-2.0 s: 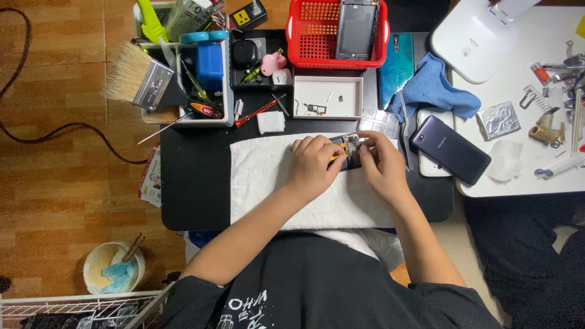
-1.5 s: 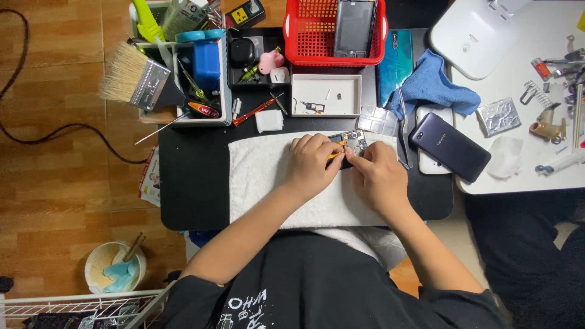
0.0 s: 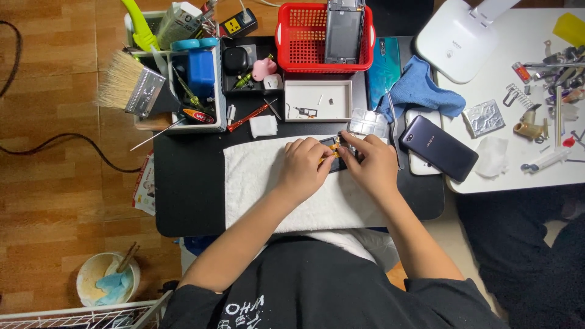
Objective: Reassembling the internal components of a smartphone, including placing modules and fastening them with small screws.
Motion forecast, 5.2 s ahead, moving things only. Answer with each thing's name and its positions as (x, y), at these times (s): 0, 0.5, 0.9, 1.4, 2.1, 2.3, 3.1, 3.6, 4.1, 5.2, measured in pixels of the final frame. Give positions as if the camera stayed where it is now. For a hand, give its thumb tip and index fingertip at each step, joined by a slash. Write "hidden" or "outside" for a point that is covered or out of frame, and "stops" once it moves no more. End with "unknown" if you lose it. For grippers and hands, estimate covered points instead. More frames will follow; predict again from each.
opened smartphone with orange flex cable: (329, 155) (330, 155) (330, 155) (328, 155) (326, 156) (327, 155) (326, 159) (325, 160) (323, 163) (319, 169)
left hand: (330, 158)/(329, 154) (333, 162)/(329, 155) (334, 161)/(330, 153) (332, 159)/(328, 153) (329, 154)/(327, 149) (332, 155)/(332, 153) (333, 161)/(335, 161) (331, 161)/(335, 161) (330, 166)/(332, 163) (300, 193)/(299, 189)
right hand: (341, 150)/(344, 135) (342, 154)/(346, 132) (342, 152)/(347, 133) (344, 145)/(346, 132) (354, 140)/(348, 132) (354, 139)/(349, 131) (346, 146)/(349, 135) (341, 153)/(349, 137) (338, 157)/(349, 140) (340, 159)/(359, 131)

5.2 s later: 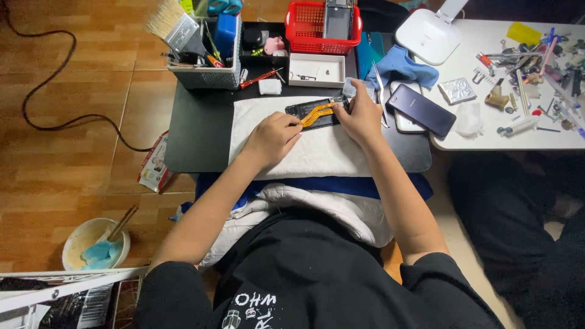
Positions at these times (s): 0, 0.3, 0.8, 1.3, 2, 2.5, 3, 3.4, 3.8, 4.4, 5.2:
left hand: (299, 133)/(299, 132) (297, 134)/(293, 135) (297, 135)/(297, 130) (298, 135)/(294, 132) (298, 136)/(298, 131) (297, 136)/(298, 131) (297, 136)/(298, 131) (294, 134)/(297, 129) (288, 128)/(292, 124) (326, 70)/(329, 65) (340, 67)/(339, 58)
right hand: (336, 107)/(351, 82) (336, 108)/(351, 84) (334, 108)/(346, 92) (335, 108)/(347, 93) (333, 108)/(346, 90) (333, 107)/(346, 94) (334, 107)/(344, 96) (345, 96)/(346, 95) (360, 91)/(356, 90) (376, 88)/(367, 89) (369, 88)/(361, 89)

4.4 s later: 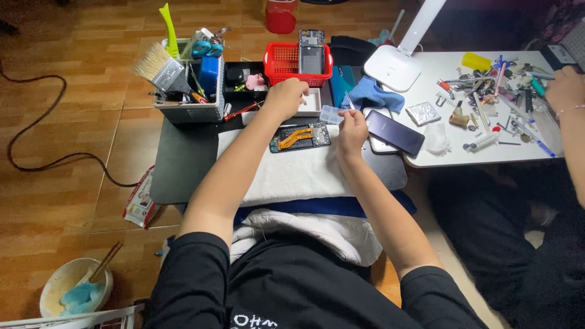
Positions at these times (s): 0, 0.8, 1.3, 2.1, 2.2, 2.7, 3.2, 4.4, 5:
small black speaker module: (287, 108) (287, 108) (287, 108) (291, 99) (291, 101) (288, 104) (288, 98) stops
left hand: (302, 99)/(305, 95) (314, 96)/(312, 88) (284, 105)/(288, 99) (285, 102)/(289, 99) (285, 105)/(288, 100) (284, 100)/(288, 98) (283, 102)/(281, 99) (280, 103)/(282, 99) (281, 98)/(284, 97)
right hand: (348, 113)/(340, 114) (343, 113)/(335, 115) (341, 114)/(334, 115) (341, 114)/(334, 115) (341, 114)/(334, 114) (341, 114)/(334, 114) (340, 113)/(333, 114) (365, 113)/(357, 113) (359, 112)/(351, 112)

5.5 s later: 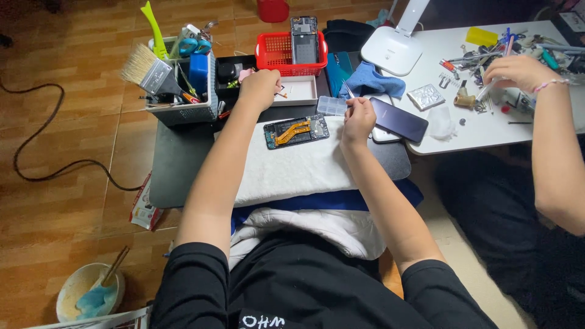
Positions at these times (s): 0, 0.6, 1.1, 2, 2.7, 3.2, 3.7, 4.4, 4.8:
left hand: (278, 89)/(278, 89) (282, 96)/(284, 92) (285, 86)/(282, 89) (310, 132)/(314, 129) (303, 134)/(305, 132) (304, 134)/(300, 131) (307, 133)/(306, 130) stops
right hand: (355, 102)/(348, 102) (351, 102)/(343, 102) (349, 102)/(340, 103) (345, 101)/(337, 104) (343, 102)/(334, 103) (342, 102)/(334, 103) (339, 103)/(331, 104) (338, 103)/(330, 104) (310, 126)/(317, 111)

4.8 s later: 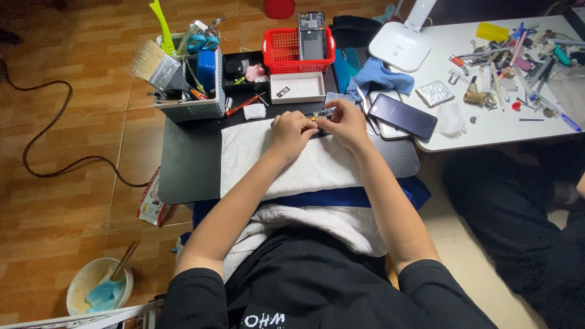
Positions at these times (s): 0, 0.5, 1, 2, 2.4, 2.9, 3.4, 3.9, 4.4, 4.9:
left hand: (314, 129)/(314, 126) (309, 122)/(306, 118) (319, 138)/(305, 113) (314, 138)/(310, 132) stops
right hand: (318, 124)/(325, 108) (318, 126)/(323, 106) (316, 121)/(320, 108) (323, 113)/(321, 102) (317, 122)/(320, 107) (316, 123)/(320, 104) (316, 124)/(322, 101) (316, 124)/(321, 103) (321, 120)/(323, 102) (318, 125)/(323, 102)

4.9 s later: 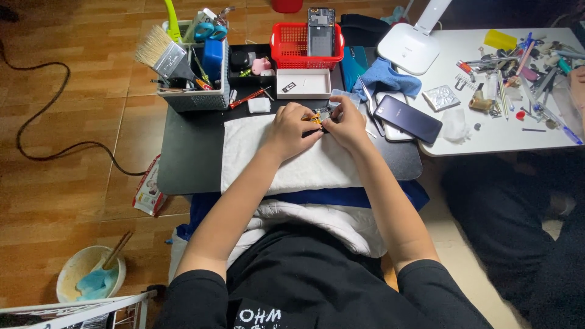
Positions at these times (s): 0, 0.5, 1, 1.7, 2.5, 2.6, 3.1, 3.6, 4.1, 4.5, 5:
opened smartphone with orange flex cable: (306, 122) (307, 122) (305, 122) (305, 125) (288, 152) stops
left hand: (320, 133)/(318, 129) (320, 134)/(318, 129) (319, 134)/(317, 126) (320, 138)/(310, 116) (285, 172)/(275, 134) (279, 174)/(264, 137) (275, 174)/(263, 144) stops
right hand: (324, 123)/(330, 100) (325, 115)/(331, 101) (323, 120)/(331, 103) (339, 107)/(337, 99) (361, 101)/(359, 94) (361, 100)/(359, 94) (307, 97)/(302, 89) (296, 87)/(295, 80) (304, 99)/(308, 97) (305, 99)/(310, 98) (312, 105)/(309, 103)

